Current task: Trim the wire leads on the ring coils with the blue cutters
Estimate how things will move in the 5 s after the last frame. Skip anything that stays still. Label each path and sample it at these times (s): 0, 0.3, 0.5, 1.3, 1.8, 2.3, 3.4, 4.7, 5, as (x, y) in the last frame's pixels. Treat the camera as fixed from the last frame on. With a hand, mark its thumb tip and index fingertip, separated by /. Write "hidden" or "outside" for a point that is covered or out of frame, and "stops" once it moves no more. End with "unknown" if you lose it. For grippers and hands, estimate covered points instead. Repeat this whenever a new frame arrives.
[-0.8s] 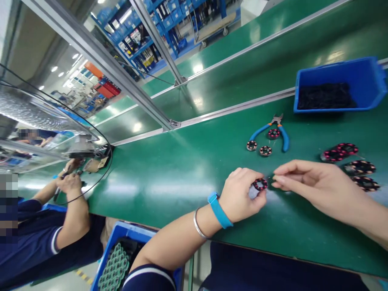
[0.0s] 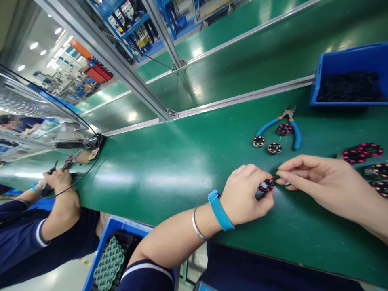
ring coil with pink windings: (266, 187) (266, 187) (266, 186) (266, 187) (269, 188) (263, 161) stops
ring coil with pink windings: (353, 154) (353, 154) (353, 154) (353, 154) (353, 154) (358, 156) (283, 191) (282, 189) (281, 189)
left hand: (272, 191)/(273, 182) (272, 191)/(273, 182) (272, 191)/(273, 182) (272, 193)/(275, 183) (274, 194)/(275, 171) (336, 175)/(349, 153) (292, 198)/(286, 191) (290, 197)/(287, 186) (288, 197)/(288, 182)
right hand: (281, 176)/(275, 175) (280, 177)/(274, 176) (281, 177)/(275, 176) (280, 181)/(273, 188) (278, 185)/(267, 191) unknown

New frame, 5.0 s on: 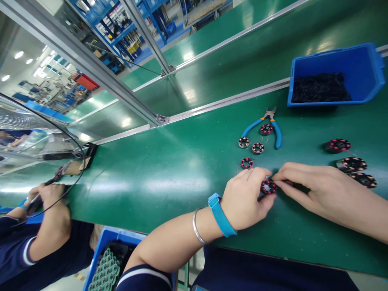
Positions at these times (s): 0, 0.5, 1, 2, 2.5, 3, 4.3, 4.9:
ring coil with pink windings: (268, 187) (268, 186) (249, 157) stops
ring coil with pink windings: (339, 145) (339, 145) (342, 146) (263, 187) stops
left hand: (273, 194)/(272, 180) (271, 190)/(270, 177) (317, 158)/(338, 128) (273, 193)/(268, 185) (271, 193)/(267, 186) (273, 193)/(267, 186) (275, 193)/(269, 185) (271, 193)/(267, 186)
right hand: (275, 182)/(274, 189) (280, 184)/(266, 185) (299, 81)/(300, 88) (280, 179)/(279, 184) (277, 181)/(282, 178) (276, 177)/(273, 178) (269, 182)/(266, 183) (267, 185)/(268, 190)

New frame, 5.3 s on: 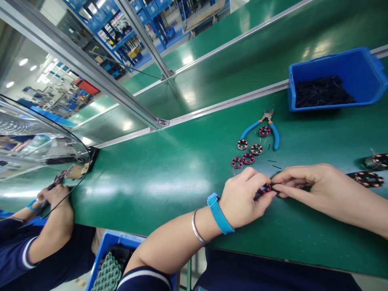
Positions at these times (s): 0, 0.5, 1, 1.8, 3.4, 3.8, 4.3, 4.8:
ring coil with pink windings: (264, 188) (267, 192) (266, 190) hidden (249, 175) stops
ring coil with copper windings: (368, 179) (368, 179) (368, 179) (368, 179) (369, 179) (290, 209) (279, 209) (268, 209)
left hand: (272, 193)/(269, 187) (277, 194)/(271, 190) (276, 197)/(271, 187) (279, 198)/(271, 196) (353, 205)/(345, 170) (304, 229)/(289, 186) (269, 222)/(279, 212) (281, 227)/(269, 207)
right hand: (267, 187)/(266, 191) (266, 189)/(267, 192) (270, 187)/(272, 196) (273, 190)/(274, 198) outside (333, 161)/(309, 158) (279, 187)/(278, 188) (274, 199)/(276, 205)

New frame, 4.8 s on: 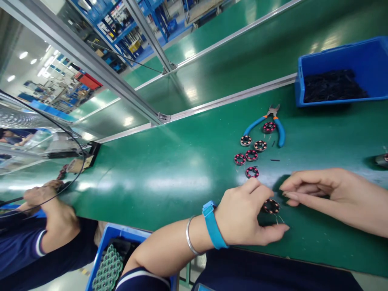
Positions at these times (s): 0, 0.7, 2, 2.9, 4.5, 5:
ring coil with copper windings: (270, 206) (271, 203) (269, 198) (272, 203) (268, 197) (234, 171)
left hand: (283, 225)/(271, 204) (281, 213)/(273, 203) (278, 210)/(273, 200) (286, 212)/(277, 202) (276, 205)/(268, 190) (371, 196)/(358, 169)
right hand: (278, 196)/(279, 202) (277, 190)/(272, 193) (275, 195)/(272, 197) (271, 196)/(265, 193) (275, 208)/(278, 217) outside

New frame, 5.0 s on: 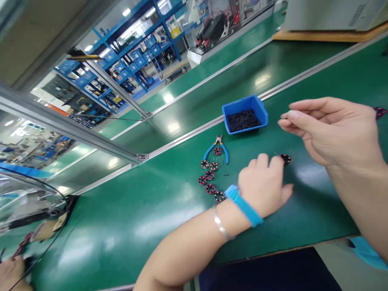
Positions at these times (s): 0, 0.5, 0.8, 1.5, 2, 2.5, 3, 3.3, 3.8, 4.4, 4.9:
ring coil with copper windings: (285, 159) (250, 185) (231, 199) (234, 202) (233, 200) (230, 200) (231, 199) (223, 189) (210, 180) stops
left hand: (290, 188)/(276, 170) (253, 203)/(252, 204) (233, 202)/(235, 198) (237, 205)/(237, 200) (236, 204)/(236, 198) (235, 203)/(233, 195) (236, 204)/(234, 192) (222, 192)/(223, 184) (221, 191)/(212, 178) (225, 193)/(214, 179) (220, 192)/(210, 177)
right hand: (276, 111)/(289, 108) (235, 171)/(242, 166) (227, 194)/(235, 191) (227, 187)/(234, 188) (222, 189)/(232, 195) (230, 191)/(236, 199) (234, 197)/(231, 204) (231, 175)/(231, 174) (226, 164)/(223, 161) (226, 165)/(228, 168) (222, 170)/(230, 167)

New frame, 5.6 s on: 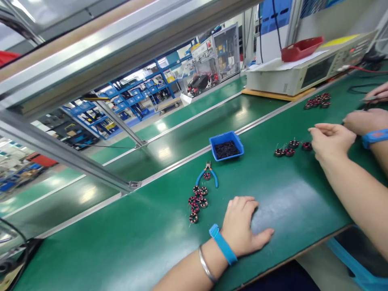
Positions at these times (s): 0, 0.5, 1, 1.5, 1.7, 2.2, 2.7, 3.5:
ring coil with copper windings: (279, 152) (265, 167) (241, 208) (232, 216) (235, 221) (235, 236) stops
ring coil with copper windings: (293, 144) (263, 162) (231, 198) stops
ring coil with pink windings: (289, 151) (271, 168) (239, 197) stops
ring coil with pink windings: (307, 146) (277, 169) (238, 202) stops
left hand: (272, 237)/(261, 209) (258, 222)/(247, 202) (247, 217)/(234, 198) (238, 242)/(228, 212) (233, 233)/(230, 215) (228, 236)/(233, 228) stops
right hand: (304, 123)/(306, 122) (253, 149)/(253, 148) (232, 192)/(239, 194) (231, 227)/(230, 236) (226, 215)/(228, 222) (219, 220)/(229, 226) (220, 221)/(230, 229) (228, 223)/(228, 230)

